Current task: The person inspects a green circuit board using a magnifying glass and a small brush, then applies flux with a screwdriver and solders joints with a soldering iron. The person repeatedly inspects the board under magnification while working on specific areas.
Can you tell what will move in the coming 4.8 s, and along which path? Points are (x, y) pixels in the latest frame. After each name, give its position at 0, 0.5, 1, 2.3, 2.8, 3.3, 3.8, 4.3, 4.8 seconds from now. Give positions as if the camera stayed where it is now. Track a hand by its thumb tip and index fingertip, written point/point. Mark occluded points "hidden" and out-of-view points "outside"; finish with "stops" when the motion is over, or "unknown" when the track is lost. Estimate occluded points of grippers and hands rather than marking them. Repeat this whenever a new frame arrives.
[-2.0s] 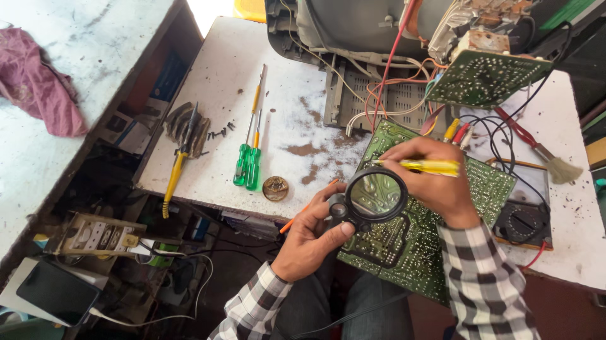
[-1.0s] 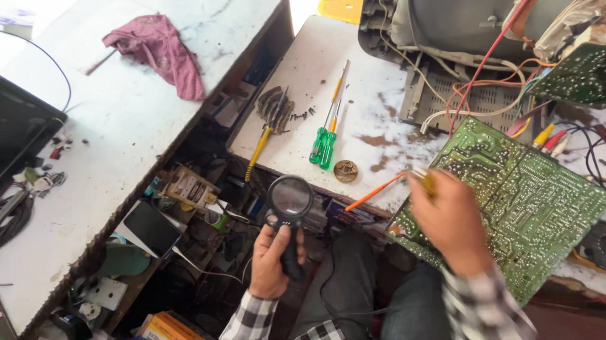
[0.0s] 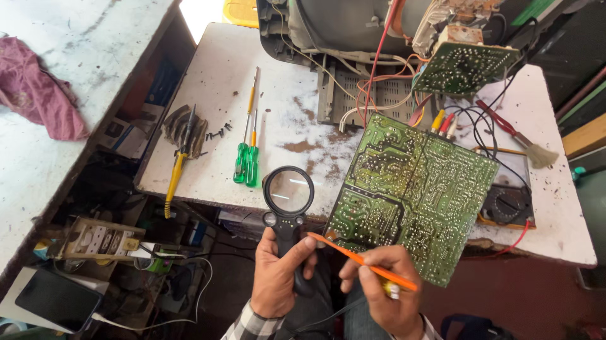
black magnifying glass: (287, 217) (316, 204) (359, 196) (356, 200) (357, 201) (251, 220) (292, 134) (295, 124) (295, 124)
small yellow screwdriver: (389, 287) (391, 261) (409, 197) (536, 219) (566, 236) (494, 238) (384, 241) (372, 223) (354, 236)
orange toothbrush: (362, 262) (350, 240) (389, 183) (511, 195) (546, 218) hidden hidden hidden hidden
left hand: (310, 241)/(301, 231) (333, 230)/(321, 209) (350, 212)/(356, 201) (348, 215)/(355, 201) (349, 215)/(355, 202) (259, 230)/(260, 226) (297, 138)/(293, 141) (286, 185)/(290, 179) (286, 225)/(285, 228)
right hand: (366, 268)/(368, 259) (365, 260)/(357, 244) (391, 196)/(386, 188) (511, 199)/(510, 202) (554, 235)/(556, 239) unknown

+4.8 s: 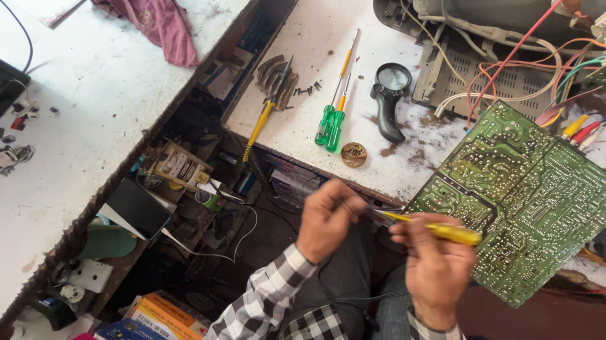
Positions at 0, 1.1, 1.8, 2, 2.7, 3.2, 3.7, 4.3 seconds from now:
small yellow screwdriver: (433, 228) (379, 195) (423, 207) (461, 213) (480, 199) (448, 196) (441, 184) (438, 184)
small round flux tin: (354, 155) (352, 175) (353, 177) (357, 175) (359, 167) stops
left hand: (354, 198)/(353, 201) (365, 186)/(347, 164) (365, 186)/(348, 164) (367, 185)/(351, 161) (367, 178)/(353, 157) (368, 178)/(351, 159) stops
right hand: (422, 221)/(423, 215) (370, 190)/(379, 183) (427, 203)/(422, 197) (465, 214)/(465, 203) (474, 197)/(486, 184) (443, 194)/(458, 185) (433, 184)/(445, 182) (430, 187)/(442, 189)

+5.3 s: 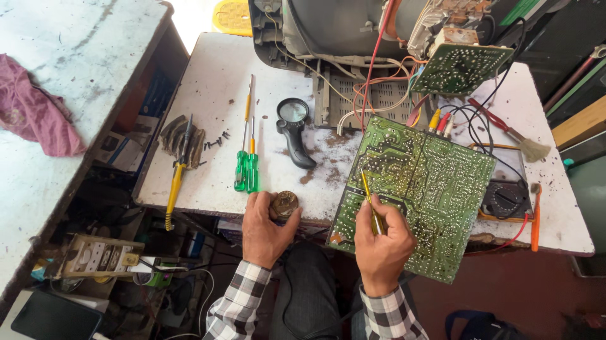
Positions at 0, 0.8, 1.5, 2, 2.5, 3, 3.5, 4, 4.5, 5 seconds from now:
small yellow screwdriver: (371, 202) (376, 204) (329, 234) (337, 232) (393, 214) (380, 202) (377, 206) (376, 205) (304, 193) (284, 176)
small round flux tin: (284, 205) (284, 206) (298, 215) (297, 214) (289, 211) (287, 210) (286, 210) (286, 210) (285, 203) (272, 200)
yellow-handled soldering iron: (179, 170) (179, 170) (179, 170) (179, 170) (179, 170) (179, 170) (179, 170) (179, 170) (179, 170) (173, 187)
left hand: (298, 210)/(277, 200) (298, 211)/(278, 199) (310, 224)/(290, 205) (308, 223)/(288, 205) (304, 216)/(282, 206) (302, 215)/(281, 205) (301, 215)/(280, 204) (301, 215)/(279, 205) (290, 213)/(266, 192) (177, 209)/(169, 213)
right hand: (366, 203)/(371, 201) (371, 206)/(377, 200) (322, 235)/(324, 224) (334, 233)/(336, 224) (388, 215)/(390, 208) (373, 204)/(380, 194) (370, 205)/(377, 198) (371, 208)/(378, 201) (304, 211)/(300, 196) (280, 200)/(275, 189)

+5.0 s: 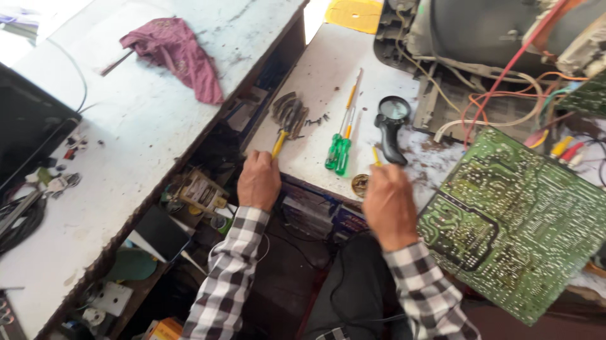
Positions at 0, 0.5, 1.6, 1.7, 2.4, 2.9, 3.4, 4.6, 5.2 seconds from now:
black magnifying glass: (390, 126) (390, 126) (418, 168) (446, 188) (457, 193) stops
yellow-handled soldering iron: (281, 139) (423, 198) (557, 244) (552, 240) (528, 222) (526, 221) (523, 222) stops
left hand: (279, 159)/(271, 160) (412, 239)/(395, 238) (412, 189)/(413, 189) (427, 202)/(428, 202) (444, 211)/(439, 210) stops
right hand: (371, 177)/(369, 166) (391, 230)/(410, 206) (577, 257)/(564, 250) (570, 247)/(558, 242) (542, 223)/(534, 220) (540, 221)/(532, 220) (527, 229)/(528, 223) (524, 231)/(527, 225) (519, 231)/(522, 223)

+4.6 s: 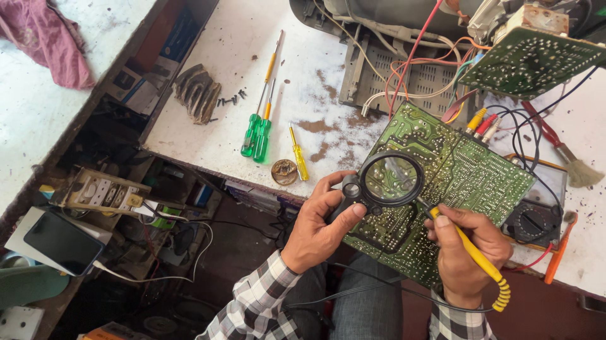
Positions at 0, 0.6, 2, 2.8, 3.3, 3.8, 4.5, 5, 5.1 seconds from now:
yellow-handled soldering iron: (438, 215) (435, 217) (434, 217) (437, 230) (429, 226) stops
right hand: (444, 218)/(447, 211) (438, 219)/(442, 211) (440, 220)/(443, 210) (452, 227)/(448, 226) (445, 224)/(438, 221) stops

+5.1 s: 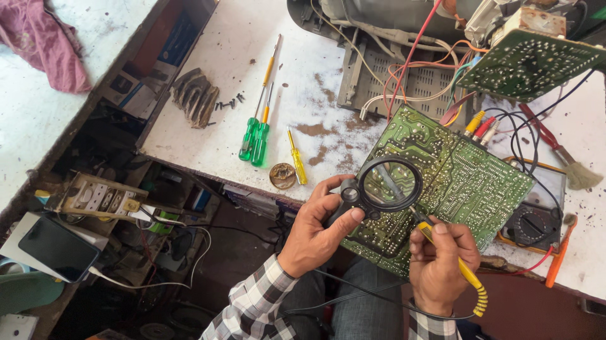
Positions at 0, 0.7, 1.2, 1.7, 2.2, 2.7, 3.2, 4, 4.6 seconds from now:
right hand: (442, 227)/(436, 225) (443, 229)/(437, 226) (442, 229)/(436, 226) (442, 228)/(436, 227) (429, 232)/(424, 236) (441, 234)/(434, 235) (438, 231)/(432, 232) (438, 228)/(431, 228) (435, 226)/(432, 224)

